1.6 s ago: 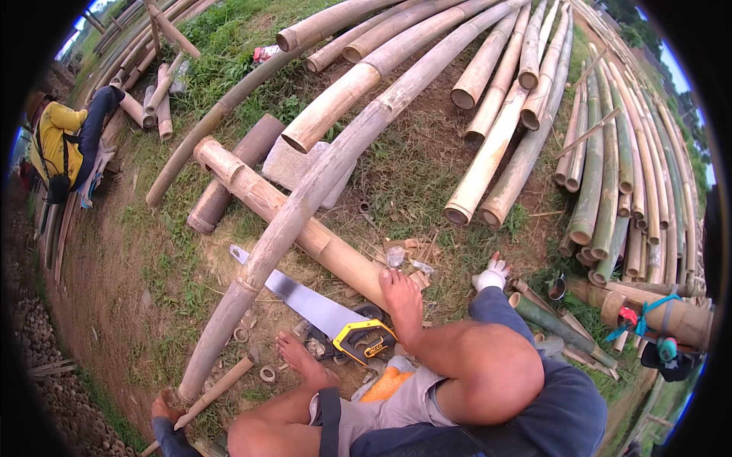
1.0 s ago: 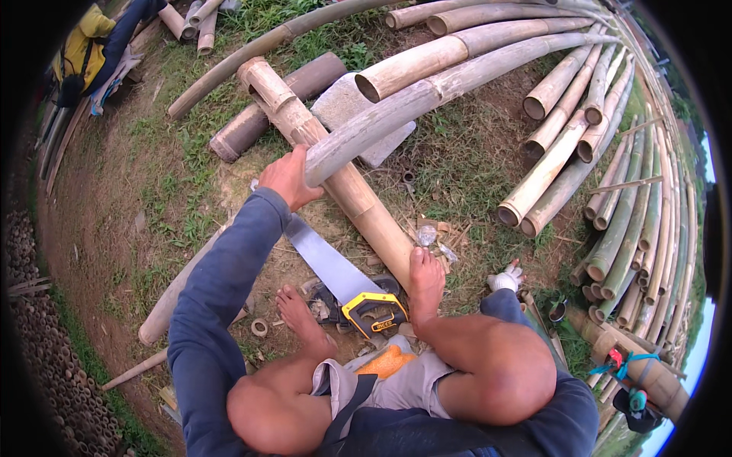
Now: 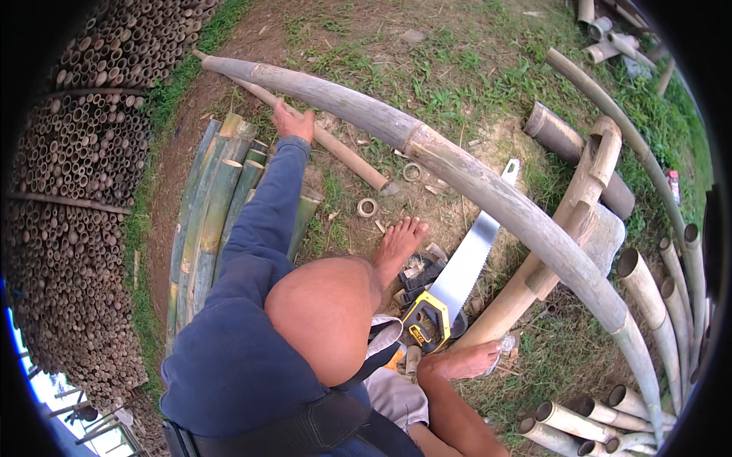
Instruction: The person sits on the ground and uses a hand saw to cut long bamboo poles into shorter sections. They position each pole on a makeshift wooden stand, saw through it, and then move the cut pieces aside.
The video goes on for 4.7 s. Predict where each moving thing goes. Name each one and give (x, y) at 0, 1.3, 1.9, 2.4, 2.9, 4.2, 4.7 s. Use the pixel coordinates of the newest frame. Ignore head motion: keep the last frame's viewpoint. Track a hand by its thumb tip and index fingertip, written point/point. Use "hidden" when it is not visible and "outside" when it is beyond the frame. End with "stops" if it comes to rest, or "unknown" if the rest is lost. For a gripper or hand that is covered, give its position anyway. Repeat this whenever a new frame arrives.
long grey bamboo pole: (480, 183) (494, 183) (584, 272) stops
split bamboo measuring strip: (307, 128) (327, 154) (361, 146) (339, 129) (393, 113) (421, 122) (456, 157)
left hand: (311, 110)/(278, 99) (345, 148)/(342, 161) (400, 151)/(413, 164) (334, 109)/(344, 115) (415, 123)/(413, 133) (471, 194)/(509, 159) (426, 179)/(457, 145)
right hand: (486, 345)/(494, 345) (516, 235)/(539, 191) (478, 260)/(488, 210) (535, 296)/(544, 244) (582, 298)/(599, 258) (566, 276)/(589, 244) (540, 262)/(564, 231)

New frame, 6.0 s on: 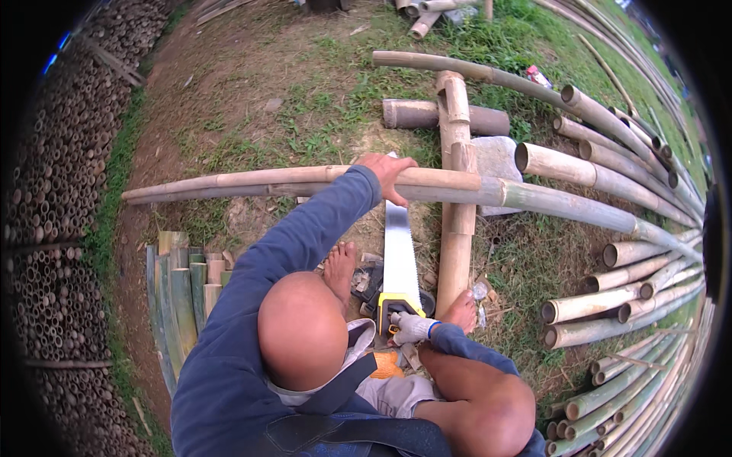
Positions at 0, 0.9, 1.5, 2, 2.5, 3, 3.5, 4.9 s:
long grey bamboo pole: (492, 192) (492, 192) (492, 192) (492, 192) (492, 192) (515, 193) (483, 188) (415, 180)
split bamboo measuring strip: (315, 175) (293, 174) (321, 172) (316, 174) (307, 174) (310, 181) (248, 228) (248, 228)
hand saw with yellow and black handle: (399, 263) (583, 306) (488, 220) (481, 270) (478, 270) (497, 198) (567, 254) (390, 221)
left hand: (405, 206)/(414, 166) (422, 200)/(416, 163) (437, 205)/(434, 165) (433, 205)/(430, 168) (431, 203)/(428, 163) (417, 196)/(420, 169) (424, 200)/(438, 171) (350, 205)/(350, 163)
right hand: (391, 345)/(394, 326) (583, 394)/(606, 366) (474, 287)/(494, 274) (462, 354)/(477, 349) (462, 325)/(484, 302) (495, 263)/(515, 245) (543, 348)/(574, 324) (366, 288)/(399, 266)

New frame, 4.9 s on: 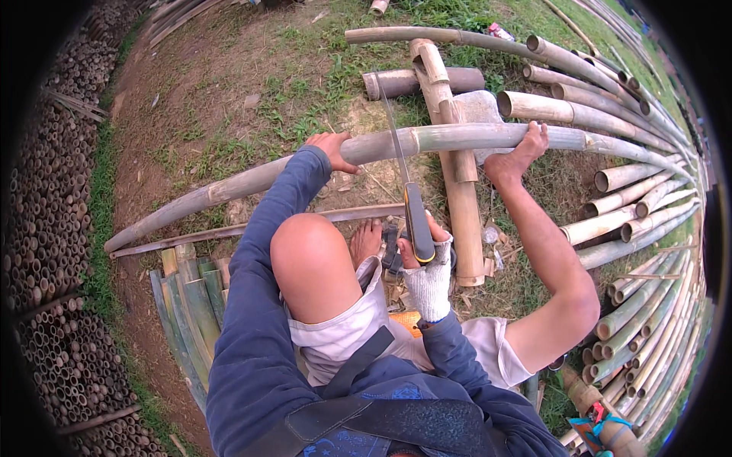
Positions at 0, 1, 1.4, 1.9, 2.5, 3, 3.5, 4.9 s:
long grey bamboo pole: (412, 141) (442, 134) (444, 132) (445, 132) (447, 133) (449, 138) (446, 136) (450, 129)
hand saw with yellow and black handle: (404, 177) (442, 174) (432, 185) (410, 180) (410, 180) (410, 180) (410, 180) (415, 185)
short bamboo support piece: (461, 158) (461, 158) (461, 158) (461, 158) (474, 148) (466, 144) (459, 117) (453, 109)
left hand: (355, 175)/(345, 138) (396, 163)/(380, 131) (396, 160)/(383, 128) (396, 160)/(387, 127) (392, 162)/(380, 136) (395, 166)/(381, 141) (391, 162)/(379, 140) (398, 158)/(388, 126)
right hand: (398, 243)/(424, 215) (440, 242)/(464, 219) (423, 258)/(440, 237) (459, 220)/(468, 209) (467, 167)/(487, 157) (457, 173)/(475, 156) (454, 167)/(478, 155) (403, 268)/(415, 249)

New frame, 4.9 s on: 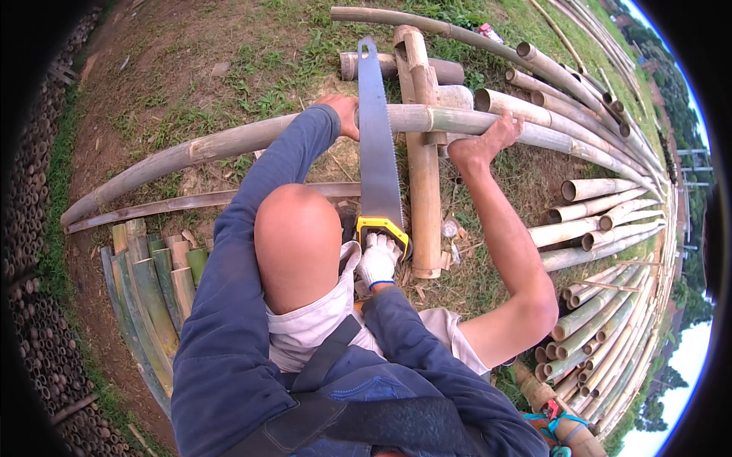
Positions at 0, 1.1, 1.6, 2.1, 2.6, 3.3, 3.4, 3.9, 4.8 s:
hand saw with yellow and black handle: (379, 171) (438, 200) (433, 200) (424, 149) (421, 106) (422, 206) (424, 218) (425, 180) (424, 127)
right hand: (357, 255)/(371, 236) (432, 282)/(449, 257) (423, 282)/(438, 253) (418, 213)/(432, 188) (412, 165)/(426, 140) (420, 277)/(432, 255) (422, 298)/(433, 275) (421, 255)/(435, 231) (414, 193)/(430, 166)

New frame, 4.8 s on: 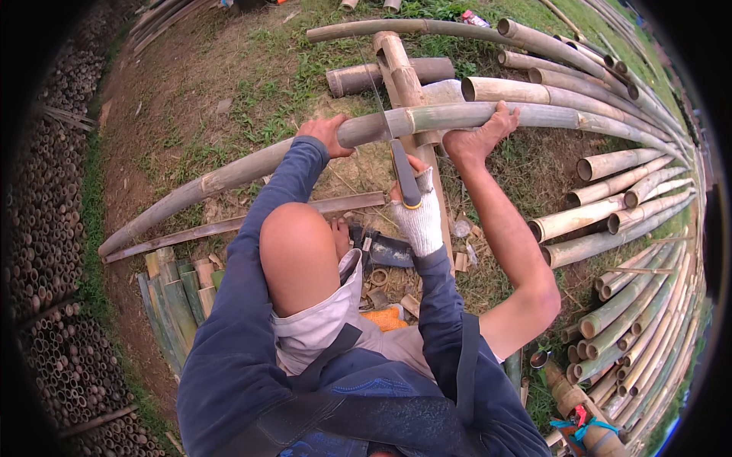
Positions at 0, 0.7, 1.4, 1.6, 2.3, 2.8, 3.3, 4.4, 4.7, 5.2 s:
hand saw with yellow and black handle: (389, 131) (381, 109) (405, 178) (414, 217) (395, 146) (414, 204) (422, 236) (418, 222) (395, 140) (409, 195)
right hand: (400, 198)/(410, 168) (398, 177)/(405, 152) (418, 262)/(431, 238) (421, 283)/(439, 259) (409, 209)/(420, 186) (422, 272)/(437, 248) (429, 315)/(445, 293) (427, 297)/(439, 276) (409, 207)/(418, 186) (420, 273)/(430, 251)

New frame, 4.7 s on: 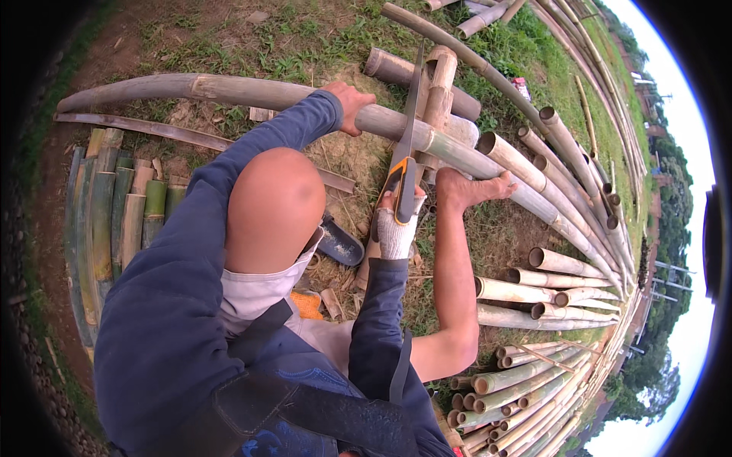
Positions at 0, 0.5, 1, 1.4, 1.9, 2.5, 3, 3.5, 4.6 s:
long grey bamboo pole: (426, 137) (427, 137) (427, 136) (429, 139) (431, 141) (430, 139) (430, 137) (433, 137) (452, 159)
hand saw with yellow and black handle: (405, 146) (389, 202) (379, 242) (395, 167) (404, 140) (405, 141) (395, 168) (399, 148) (384, 146)
left hand: (355, 132)/(368, 103) (353, 132)/(367, 102) (351, 134)/(367, 103) (353, 130)/(368, 99) (352, 132)/(368, 100) (352, 131)/(368, 101) (352, 131)/(367, 102) (364, 143)/(380, 108) (367, 139)/(382, 109)
right hand: (382, 213)/(401, 198) (363, 278)/(382, 263) (357, 310)/(378, 293) (371, 229)/(391, 214) (380, 192)/(399, 178) (380, 201)/(400, 186) (379, 218)/(394, 205) (374, 201)/(393, 188) (358, 201)/(381, 182)

